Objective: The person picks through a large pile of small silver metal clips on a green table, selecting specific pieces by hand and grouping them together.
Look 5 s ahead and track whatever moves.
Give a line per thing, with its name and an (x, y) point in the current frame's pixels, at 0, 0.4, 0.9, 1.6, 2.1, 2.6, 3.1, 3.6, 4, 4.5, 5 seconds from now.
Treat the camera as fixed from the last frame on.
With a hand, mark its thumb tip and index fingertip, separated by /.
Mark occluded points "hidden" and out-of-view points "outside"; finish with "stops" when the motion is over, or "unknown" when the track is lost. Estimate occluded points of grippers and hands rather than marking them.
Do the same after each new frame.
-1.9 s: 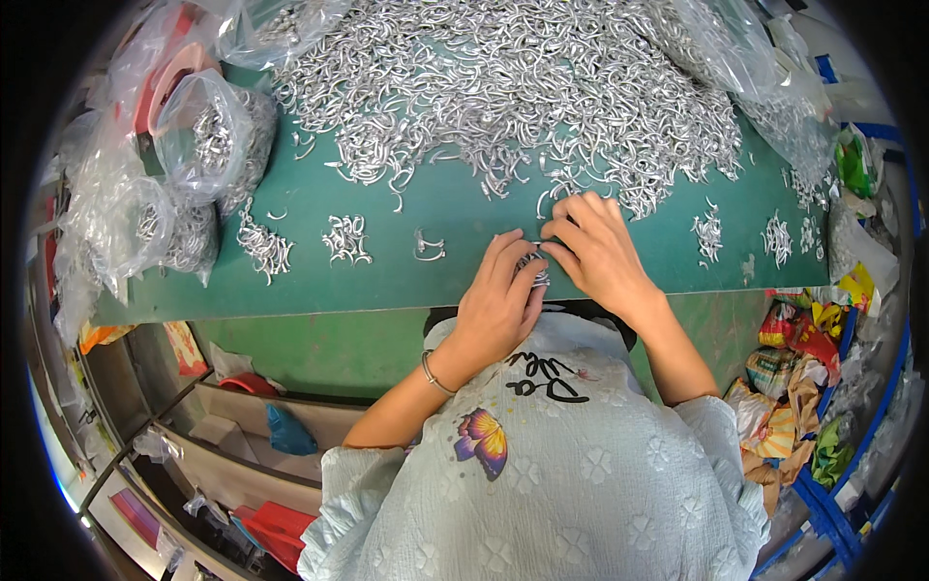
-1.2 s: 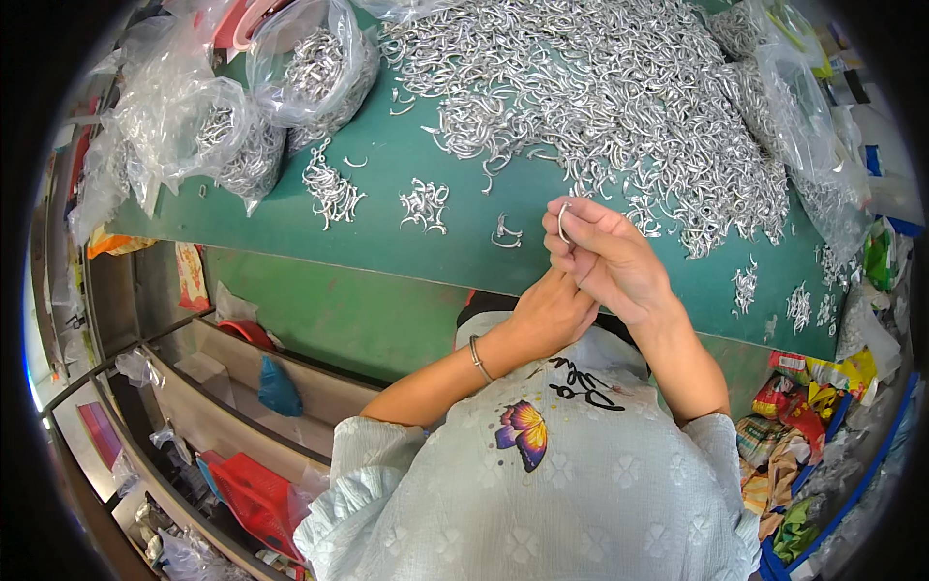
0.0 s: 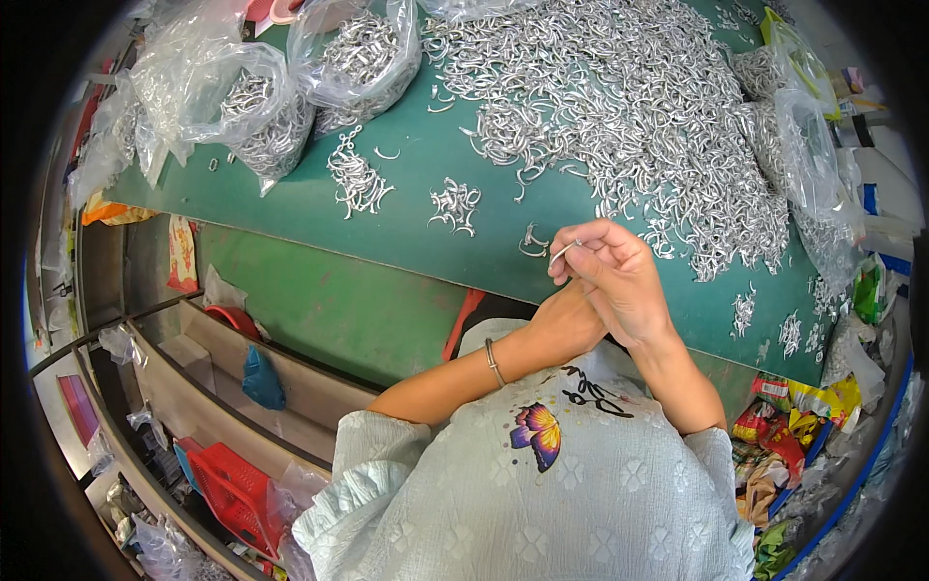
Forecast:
left hand: (613, 314)/(629, 286) (609, 314)/(622, 288) (599, 309)/(613, 290) stops
right hand: (570, 254)/(563, 239) (587, 255)/(582, 248) (663, 43)/(645, 24) (678, 261)/(683, 244) (623, 287)/(623, 275) (679, 239)/(683, 241) (650, 246)/(661, 242) (679, 252)/(683, 244) (640, 269)/(640, 261) (660, 260)/(665, 252) (673, 256)/(677, 248)

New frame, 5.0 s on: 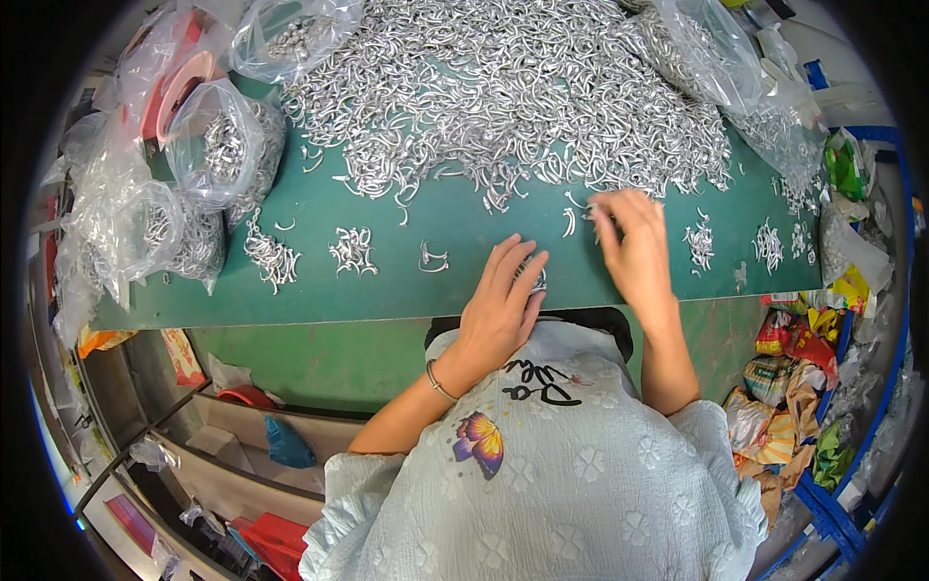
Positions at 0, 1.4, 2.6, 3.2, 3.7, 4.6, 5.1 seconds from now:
left hand: (535, 295)/(540, 250) (538, 295)/(549, 275) stops
right hand: (593, 214)/(594, 204) (567, 221)/(566, 215) (576, 219)/(572, 206) (554, 235)/(555, 229) (550, 200)/(558, 193) (561, 151)/(560, 143) (568, 234)/(582, 167)

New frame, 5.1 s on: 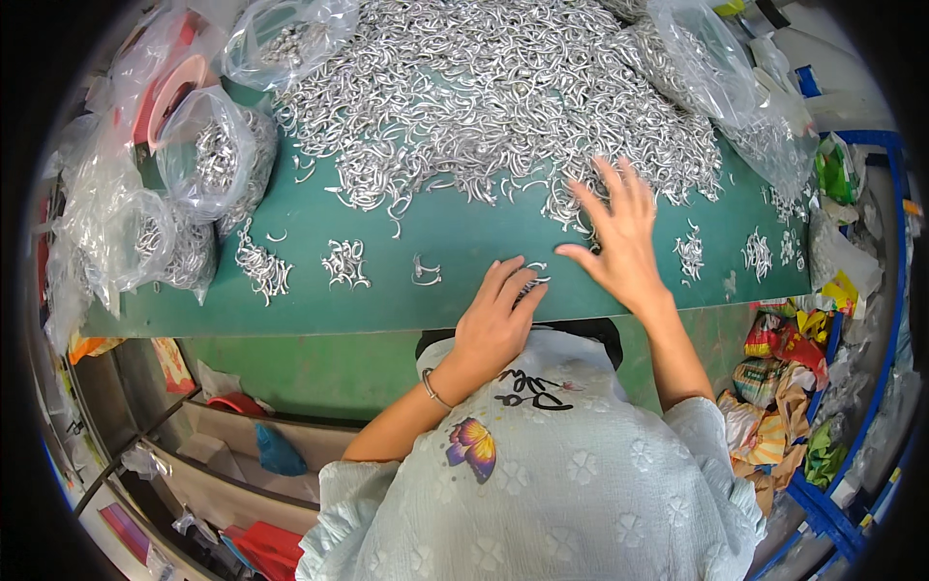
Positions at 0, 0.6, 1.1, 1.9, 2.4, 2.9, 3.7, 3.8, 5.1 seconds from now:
small bunch of silver metal clips: (530, 283) (526, 278) (527, 279) (529, 279) (508, 287) hidden hidden hidden hidden
left hand: (524, 306)/(541, 285) (518, 303)/(535, 282) (520, 302)/(537, 287) (524, 303)/(541, 278) (480, 339)/(497, 340) (496, 320)/(514, 321) (558, 286)/(588, 296) (569, 303)/(594, 314) (576, 276)/(593, 249)
right hand: (560, 245)/(575, 180) (497, 124)/(503, 93) (613, 246)/(622, 237) (561, 251)/(565, 233) (491, 310)/(497, 258) (507, 291)/(521, 280) (559, 330)/(563, 324) (563, 336)/(569, 333) (621, 231)/(635, 194)

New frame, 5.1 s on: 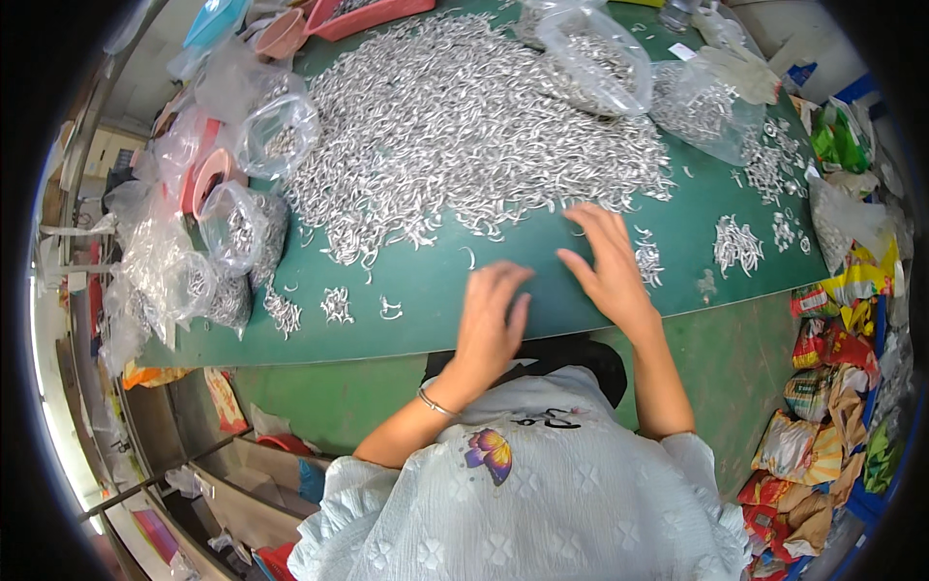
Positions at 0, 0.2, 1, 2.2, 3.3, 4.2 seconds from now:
left hand: (525, 301)/(532, 273) (490, 280)/(489, 255) (480, 248)/(488, 218) (445, 236)/(459, 214) (515, 321)/(515, 302) (509, 335)/(515, 319)
right hand: (562, 251)/(566, 213) (494, 235)/(489, 187) (503, 255)/(495, 226) (542, 218)/(536, 211) (527, 270)/(531, 261) (518, 262)/(519, 251)

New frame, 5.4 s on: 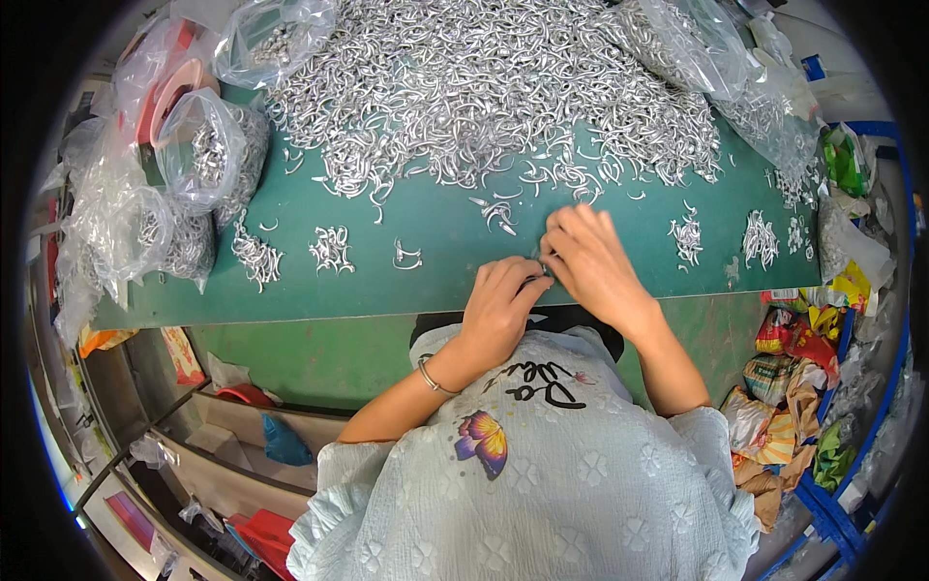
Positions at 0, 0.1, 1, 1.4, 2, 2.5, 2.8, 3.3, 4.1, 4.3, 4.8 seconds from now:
curved silver metal clip: hidden hidden hidden hidden hidden hidden hidden (583, 192) (559, 242) (585, 238) hidden
left hand: (529, 296)/(548, 278) (530, 294)/(548, 274) (533, 290)/(538, 258) (531, 287)/(540, 264) (533, 286)/(545, 254) (529, 293)/(543, 270) (533, 289)/(543, 271) (533, 287)/(543, 269) (545, 230)/(550, 218) (539, 229)/(550, 224) (522, 268)/(532, 237)
right hand: (550, 247)/(556, 245) (551, 247)/(557, 242) (576, 220)/(582, 213) (576, 199)/(586, 193) (539, 196)/(549, 192) (571, 199)/(580, 199) (596, 189)/(603, 187) (594, 197)/(589, 190) (563, 248)/(556, 254) (587, 237)/(570, 258) (545, 235)/(551, 225)

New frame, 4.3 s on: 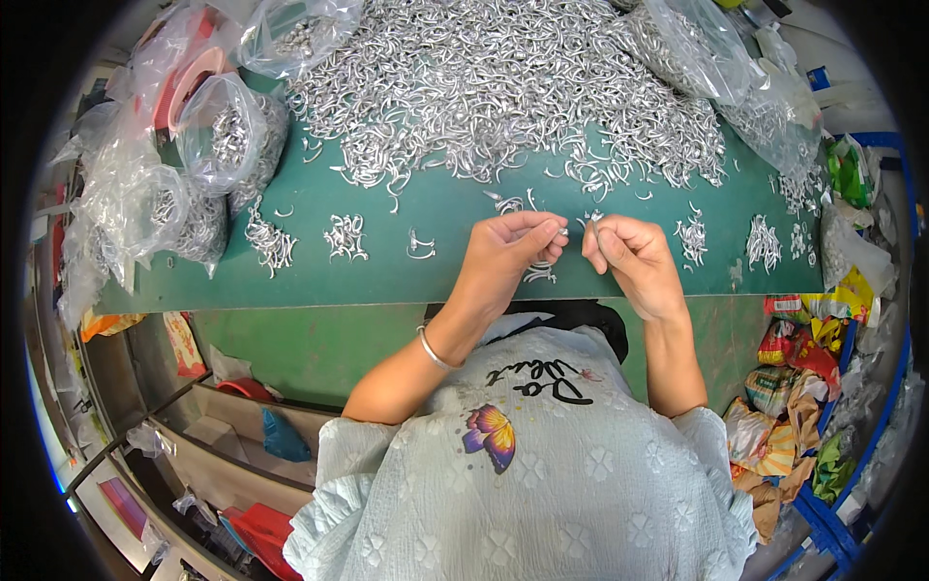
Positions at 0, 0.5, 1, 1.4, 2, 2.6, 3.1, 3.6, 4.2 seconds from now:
small bunch of silver metal clips: (540, 272) (540, 272) (543, 267) (529, 272) (531, 263) (633, 263) (699, 264) hidden hidden
left hand: (550, 224)/(560, 220) (533, 263)/(543, 233) (542, 289)/(553, 272) (533, 287)/(540, 259) (531, 280)/(541, 259) (508, 278)/(541, 288) (690, 231)/(698, 257) (745, 244)/(752, 229) (522, 230)/(532, 212)
right hand: (597, 231)/(580, 252) (555, 231)/(562, 222) (525, 205)/(529, 196) (543, 247)/(546, 239) (570, 208)/(565, 193) (523, 353)/(509, 331) (726, 308)/(726, 290) (752, 295)/(758, 283) (543, 230)/(544, 204)

